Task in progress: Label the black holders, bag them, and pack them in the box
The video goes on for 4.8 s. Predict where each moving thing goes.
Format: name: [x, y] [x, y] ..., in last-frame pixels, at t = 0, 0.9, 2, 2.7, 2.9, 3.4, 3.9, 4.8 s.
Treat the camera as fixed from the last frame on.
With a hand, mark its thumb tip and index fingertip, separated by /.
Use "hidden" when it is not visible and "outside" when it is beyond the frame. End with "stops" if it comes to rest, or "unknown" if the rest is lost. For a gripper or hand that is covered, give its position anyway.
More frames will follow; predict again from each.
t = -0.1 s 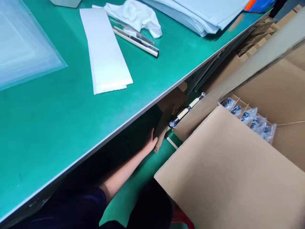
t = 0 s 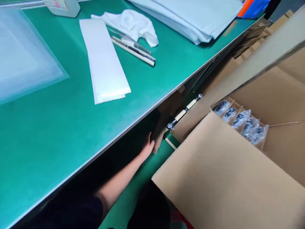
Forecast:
flat brown cardboard sheet: [163, 121] hidden [291, 107] outside [297, 96] outside stops
white foam sheet: [195, 14] [195, 14] [195, 14] [195, 14] [195, 14] [195, 14] [195, 14] [187, 3]

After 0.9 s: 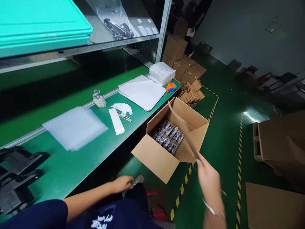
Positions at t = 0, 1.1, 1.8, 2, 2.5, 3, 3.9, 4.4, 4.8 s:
flat brown cardboard sheet: [184, 132] [170, 129] [172, 126] [172, 126] [169, 125] stops
left hand: [130, 182]/[131, 181] [141, 135]/[143, 138] [142, 131]/[144, 134] [139, 125]/[140, 128] [141, 104]/[143, 105] [138, 105]/[140, 105] [141, 100]/[141, 100] stops
right hand: [200, 164]/[197, 157] [162, 135]/[166, 128] [164, 121]/[166, 118] [158, 128]/[159, 126] [174, 102]/[174, 100] [140, 104]/[141, 103] [143, 99]/[143, 100] stops

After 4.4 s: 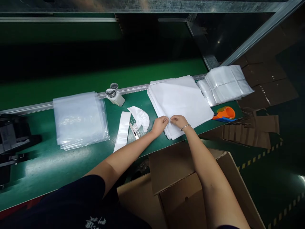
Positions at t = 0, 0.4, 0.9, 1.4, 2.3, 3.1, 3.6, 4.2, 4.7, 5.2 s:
white foam sheet: [180, 104] [180, 104] [180, 104] [180, 104] [181, 104] [180, 102] [216, 188] [193, 195] [181, 179] [177, 177]
left hand: [167, 120]/[168, 121] [167, 121]/[169, 123] [168, 121]/[169, 122] [168, 120]/[169, 122] [168, 121]/[169, 123] [165, 120]/[165, 122] [153, 127]/[155, 128] [170, 204]/[176, 194] [171, 168]/[175, 158] [163, 171]/[170, 164]
right hand: [171, 121]/[170, 122] [171, 122]/[170, 122] [171, 121]/[170, 122] [171, 121]/[170, 122] [171, 122]/[170, 121] [189, 111]/[189, 109] outside [164, 216]/[167, 211] [169, 201]/[170, 194] [191, 187]/[191, 187]

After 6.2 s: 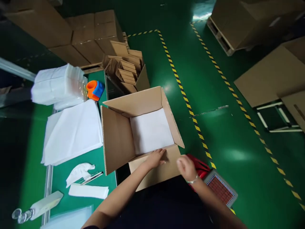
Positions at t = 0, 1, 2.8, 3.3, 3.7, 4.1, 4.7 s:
cardboard grid divider: hidden [166, 119] [140, 124] [148, 137] [135, 133] [137, 131] [142, 125]
right hand: [178, 157]/[174, 158] [171, 120]/[171, 119] [196, 101]/[191, 98] [176, 104]/[172, 94] [161, 105]/[157, 102] [157, 106]/[157, 103] [155, 107]/[158, 104]

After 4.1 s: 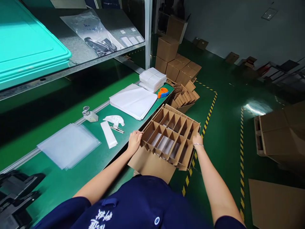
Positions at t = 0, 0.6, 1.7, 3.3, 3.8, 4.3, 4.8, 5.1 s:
cardboard grid divider: [170, 135] [170, 134] [168, 136] [157, 140] stops
white label strip: [109, 134] [109, 134] [109, 134] [109, 134] [109, 134] [109, 134] [109, 134] [101, 138]
left hand: [141, 134]/[144, 133] [157, 143]/[159, 136] [154, 143]/[155, 136] unknown
right hand: [192, 134]/[193, 133] [187, 133]/[190, 133] [167, 138]/[171, 134] unknown

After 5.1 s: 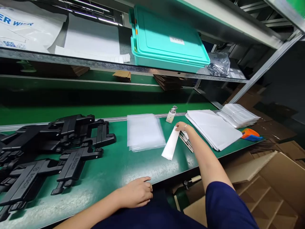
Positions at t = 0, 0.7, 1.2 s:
left hand: [150, 202]/[149, 203] [164, 154]/[168, 144] [174, 163]/[176, 153]
right hand: [176, 114]/[175, 117] [174, 146]/[174, 144] [205, 134]/[208, 133]

